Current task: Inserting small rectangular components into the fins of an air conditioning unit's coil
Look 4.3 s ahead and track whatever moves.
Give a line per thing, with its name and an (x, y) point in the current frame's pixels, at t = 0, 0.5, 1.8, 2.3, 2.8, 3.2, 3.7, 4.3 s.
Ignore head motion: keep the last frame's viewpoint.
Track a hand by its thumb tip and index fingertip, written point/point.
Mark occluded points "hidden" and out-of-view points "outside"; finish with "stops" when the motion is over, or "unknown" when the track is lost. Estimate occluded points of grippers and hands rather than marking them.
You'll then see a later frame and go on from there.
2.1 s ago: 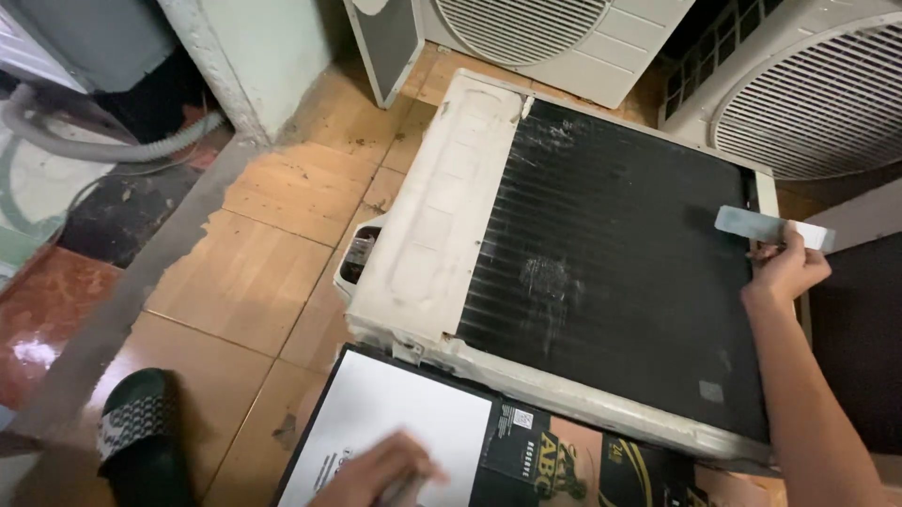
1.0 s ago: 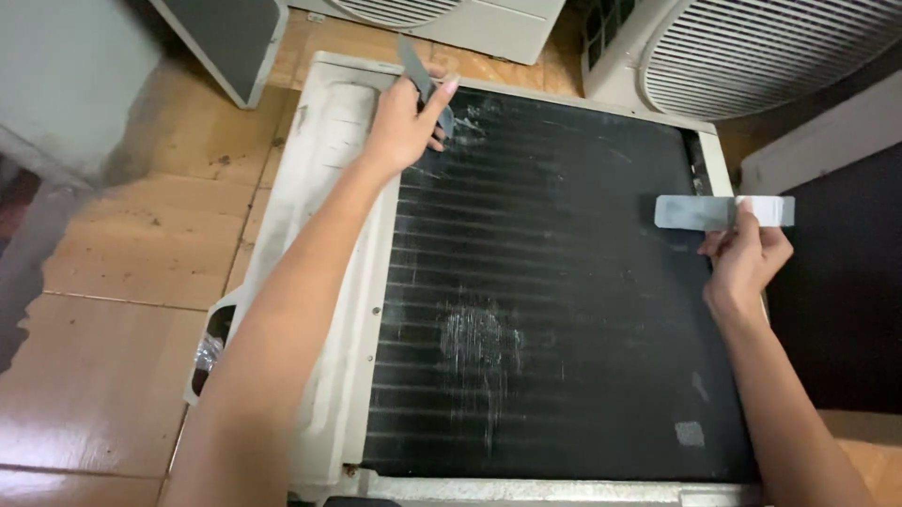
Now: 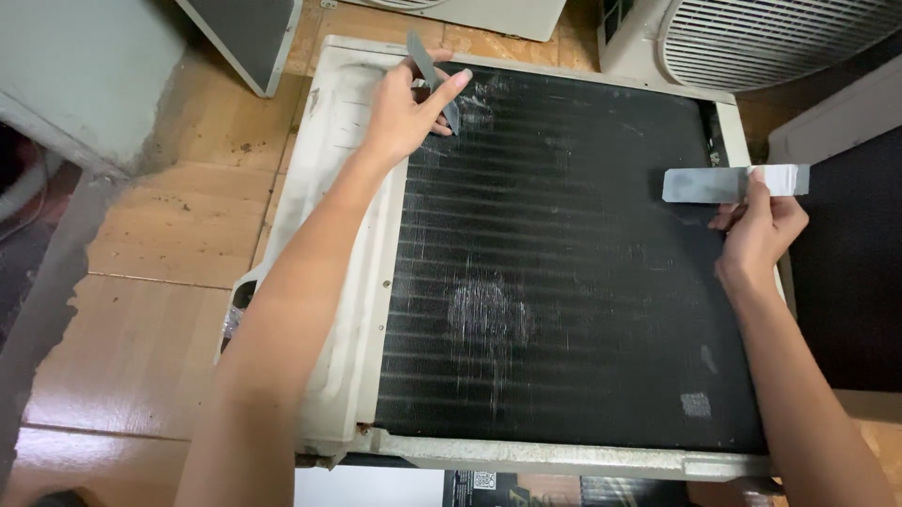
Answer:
plain grey metal strip: (433, 82) (436, 82) (458, 78) (454, 79) (456, 78) (454, 79) (459, 83) (452, 79)
left hand: (464, 77)/(448, 57) (466, 81)/(451, 55) (492, 100)/(471, 75) (488, 97)/(464, 81) (487, 88)/(466, 71) (486, 88)/(468, 69) (490, 95)/(469, 73) (484, 89)/(468, 72)

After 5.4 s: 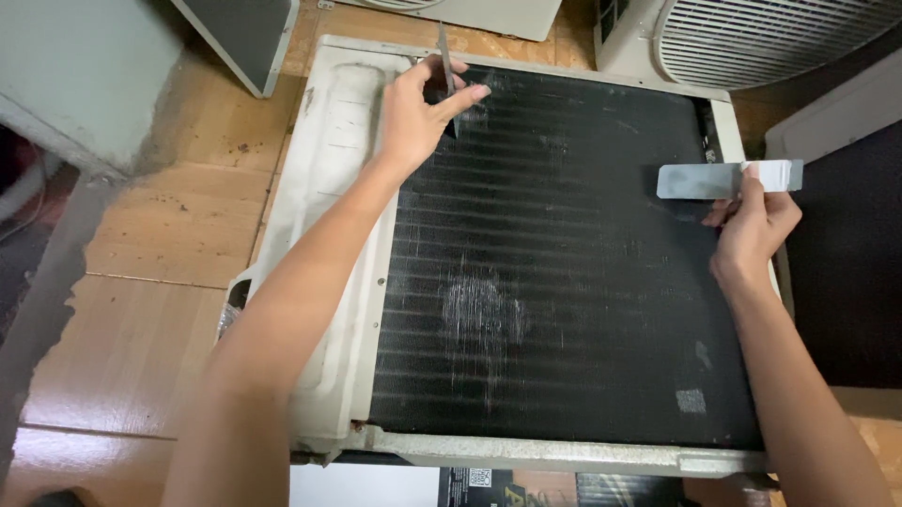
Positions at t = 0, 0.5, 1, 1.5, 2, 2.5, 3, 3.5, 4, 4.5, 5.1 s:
plain grey metal strip: (450, 79) (448, 78) (449, 78) (455, 83) (456, 83) (438, 65) (441, 242) (505, 447) (505, 452) (494, 384) (484, 378)
metal strip with white label: (730, 179) (730, 180) (730, 180) (730, 181) (730, 179) (733, 181) (747, 179) (614, 430) (601, 405) (577, 346) (568, 361)
left hand: (482, 91)/(461, 76) (481, 91)/(460, 76) (482, 92)/(458, 80) (488, 96)/(465, 77) (487, 97)/(467, 78) (480, 86)/(447, 66) (420, 259)/(440, 217) (498, 459)/(499, 436) (496, 452)/(498, 434) (489, 392)/(486, 367) (479, 393)/(481, 352)
right hand: (752, 165)/(737, 191) (753, 166)/(738, 192) (755, 166)/(737, 190) (753, 166)/(739, 196) (755, 166)/(738, 194) (759, 169)/(738, 191) (762, 173)/(733, 191) (618, 466)/(628, 430) (605, 432)/(618, 397) (581, 376)/(587, 343) (576, 381)/(575, 354)

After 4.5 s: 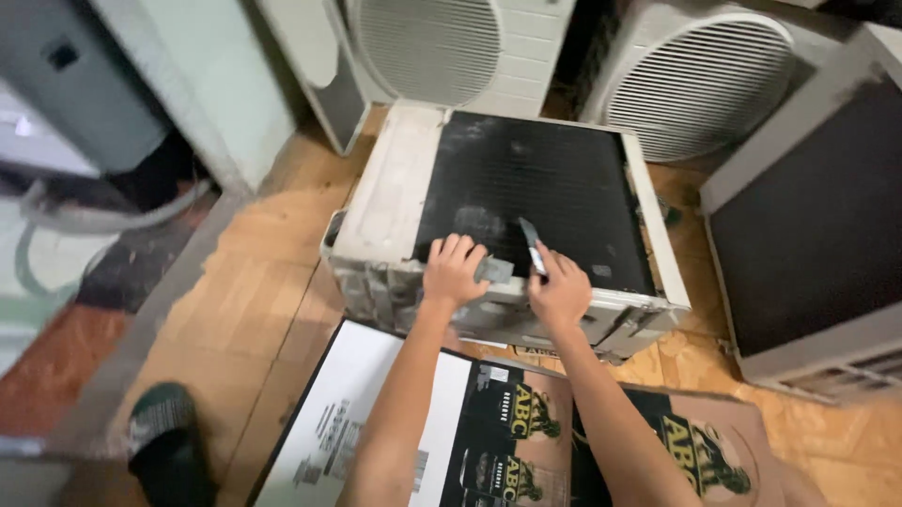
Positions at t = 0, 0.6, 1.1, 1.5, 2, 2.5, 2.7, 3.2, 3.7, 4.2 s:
plain grey metal strip: (488, 268) (482, 265) (475, 265) (481, 265) (459, 316) (493, 337) (487, 323) (420, 310) (222, 349) outside
metal strip with white label: (534, 246) (528, 251) (533, 262) (540, 324) (523, 295) (555, 305) (546, 314) (590, 258) (639, 236) (639, 245)
flattened printed ABC cardboard box: (507, 439) (507, 439) (507, 439) (507, 439) (390, 440) (392, 424) (395, 421) (346, 424) (96, 263) (78, 275)
left hand: (485, 277)/(483, 251) (479, 277)/(481, 246) (475, 279)/(469, 252) (481, 280)/(481, 255) (487, 328)/(447, 312) (505, 388)/(464, 356) (498, 361)/(462, 329) (420, 359)/(411, 343) (296, 261)/(281, 252) (291, 270)/(283, 270)
right hand: (538, 267)/(539, 243) (533, 264)/(531, 245) (528, 260)/(528, 247) (551, 340)/(543, 322) (545, 304)/(532, 299) (563, 309)/(567, 313) (559, 320)/(563, 322) (597, 268)/(595, 270) (651, 244)/(641, 261) (634, 250)/(636, 245)

